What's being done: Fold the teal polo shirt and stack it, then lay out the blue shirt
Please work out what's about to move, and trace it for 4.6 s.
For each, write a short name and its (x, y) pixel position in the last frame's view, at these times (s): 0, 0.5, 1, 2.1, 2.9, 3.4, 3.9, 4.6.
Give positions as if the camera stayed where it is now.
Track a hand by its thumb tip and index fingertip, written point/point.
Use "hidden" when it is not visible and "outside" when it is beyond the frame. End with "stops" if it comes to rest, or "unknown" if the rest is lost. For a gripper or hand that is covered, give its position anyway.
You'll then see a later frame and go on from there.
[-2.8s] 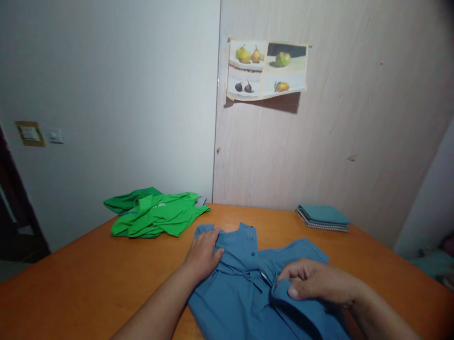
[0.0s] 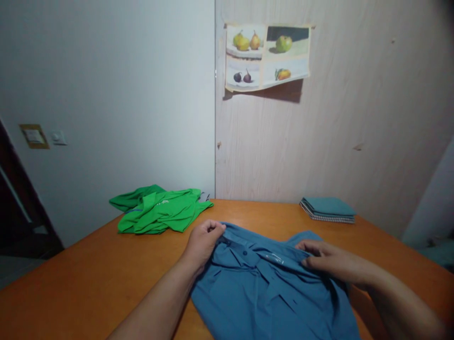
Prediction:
blue long-sleeved polo shirt: (273, 288) (272, 279) (269, 284) (269, 291) (272, 312) (265, 262) (269, 274) (253, 265)
left hand: (227, 226)/(223, 232) (222, 234)/(223, 222) (228, 235)/(226, 240) (221, 246)/(223, 247) (190, 242)/(191, 242) (210, 206)/(205, 197) (232, 281)/(223, 277) unknown
right hand: (302, 262)/(299, 262) (305, 231)/(307, 239) (308, 234)/(300, 241) (330, 302)/(322, 292) (372, 260)/(360, 264) (321, 206)/(312, 205) unknown

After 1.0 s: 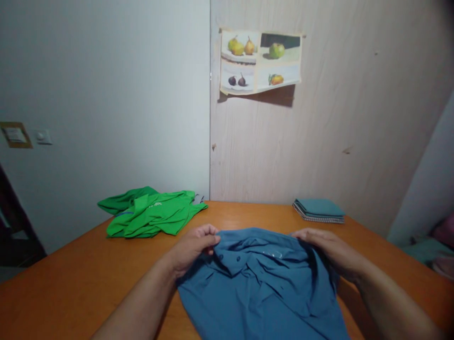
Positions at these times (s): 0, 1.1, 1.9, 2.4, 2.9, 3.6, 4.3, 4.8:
blue long-sleeved polo shirt: (262, 286) (263, 293) (264, 314) (259, 264) (263, 276) (247, 267) (251, 272) (251, 260)
left hand: (222, 238)/(220, 242) (215, 249)/(217, 250) (183, 246)/(184, 245) (204, 208)/(200, 199) (226, 284)/(217, 280) unknown
right hand: (300, 235)/(293, 242) (321, 302)/(314, 292) (359, 259)/(348, 263) (312, 207)/(305, 206) unknown

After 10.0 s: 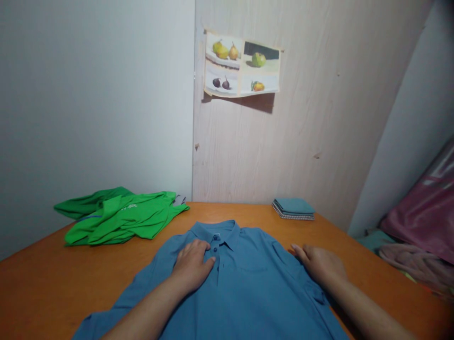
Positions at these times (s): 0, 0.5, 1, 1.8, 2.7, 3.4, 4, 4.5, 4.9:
blue long-sleeved polo shirt: (238, 291) (237, 298) (229, 297) (226, 295) (227, 299) (227, 301) stops
left hand: (213, 258)/(211, 252) (214, 258)/(211, 251) (218, 259)/(212, 246) (221, 267)/(222, 253) (226, 274)/(223, 258) (222, 274)/(222, 259) (222, 272)/(228, 265) (220, 272)/(226, 268) (218, 273)/(223, 271)
right hand: (295, 247)/(305, 260) (283, 237)/(287, 241) (252, 242)/(253, 237) (233, 240)/(233, 233) (233, 250)/(229, 231) (229, 261)/(232, 265) (231, 267)/(233, 273) stops

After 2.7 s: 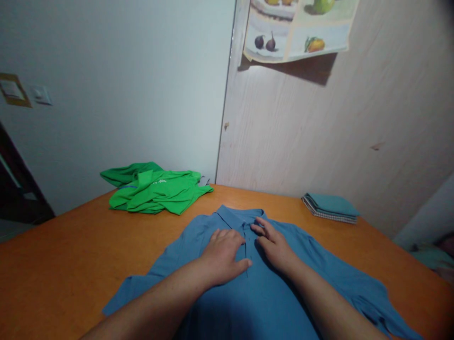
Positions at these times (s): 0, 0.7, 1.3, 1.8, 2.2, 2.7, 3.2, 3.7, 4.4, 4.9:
left hand: (251, 263)/(248, 246) (247, 262)/(246, 246) (247, 260)/(253, 254) (244, 259)/(251, 256) (242, 259)/(248, 258) (245, 255)/(251, 258) (247, 254)/(251, 255) (252, 256)/(252, 254) (249, 256)/(251, 255) (239, 254)/(246, 255)
right hand: (258, 239)/(254, 219) (255, 250)/(258, 255) (257, 257)/(258, 263) (257, 257)/(259, 263) (259, 259)/(258, 263) (258, 258)/(258, 262) (256, 256)/(256, 259) (254, 257)/(254, 259) (253, 262)/(254, 261) (260, 257)/(259, 260)

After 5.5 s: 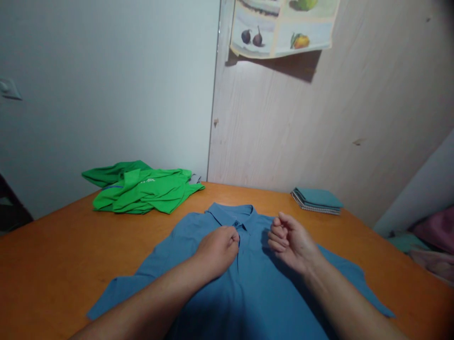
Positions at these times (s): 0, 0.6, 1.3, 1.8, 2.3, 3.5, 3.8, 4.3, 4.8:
left hand: (234, 244)/(238, 247) (245, 269)/(250, 261) (236, 253)/(243, 251) (232, 254)/(237, 256) (232, 251)/(239, 253) (238, 247)/(248, 248) unknown
right hand: (278, 214)/(278, 225) (256, 233)/(254, 236) (261, 226)/(260, 229) (249, 251)/(250, 254) (248, 254)/(249, 259) (246, 252)/(249, 259) (241, 255)/(250, 259) (249, 257)/(252, 259) (247, 257)/(251, 260)

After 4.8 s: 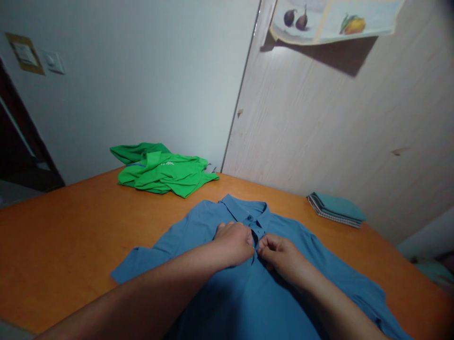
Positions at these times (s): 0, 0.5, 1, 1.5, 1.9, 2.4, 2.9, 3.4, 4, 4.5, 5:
blue long-sleeved polo shirt: (250, 280) (250, 278) (251, 278) (251, 277) (251, 277) (250, 278) (251, 279) (249, 278) (250, 276) (248, 269) (248, 269)
left hand: (248, 246)/(250, 250) (248, 245)/(252, 249) (249, 245)/(253, 248) (250, 248)/(254, 249) (258, 247)/(256, 246) (252, 247)/(253, 241) (258, 248)/(252, 233) (252, 246)/(251, 229) (245, 244)/(252, 235) (240, 235)/(241, 229) (251, 240)/(249, 225)
right hand: (258, 251)/(262, 255) (259, 248)/(261, 252) (262, 244)/(263, 248) (261, 246)/(261, 251) (259, 249)/(261, 252) (257, 252)/(260, 252) (258, 253)/(259, 254) (255, 249)/(259, 253) (261, 246)/(261, 252) (271, 231)/(271, 239) (275, 228)/(272, 232)

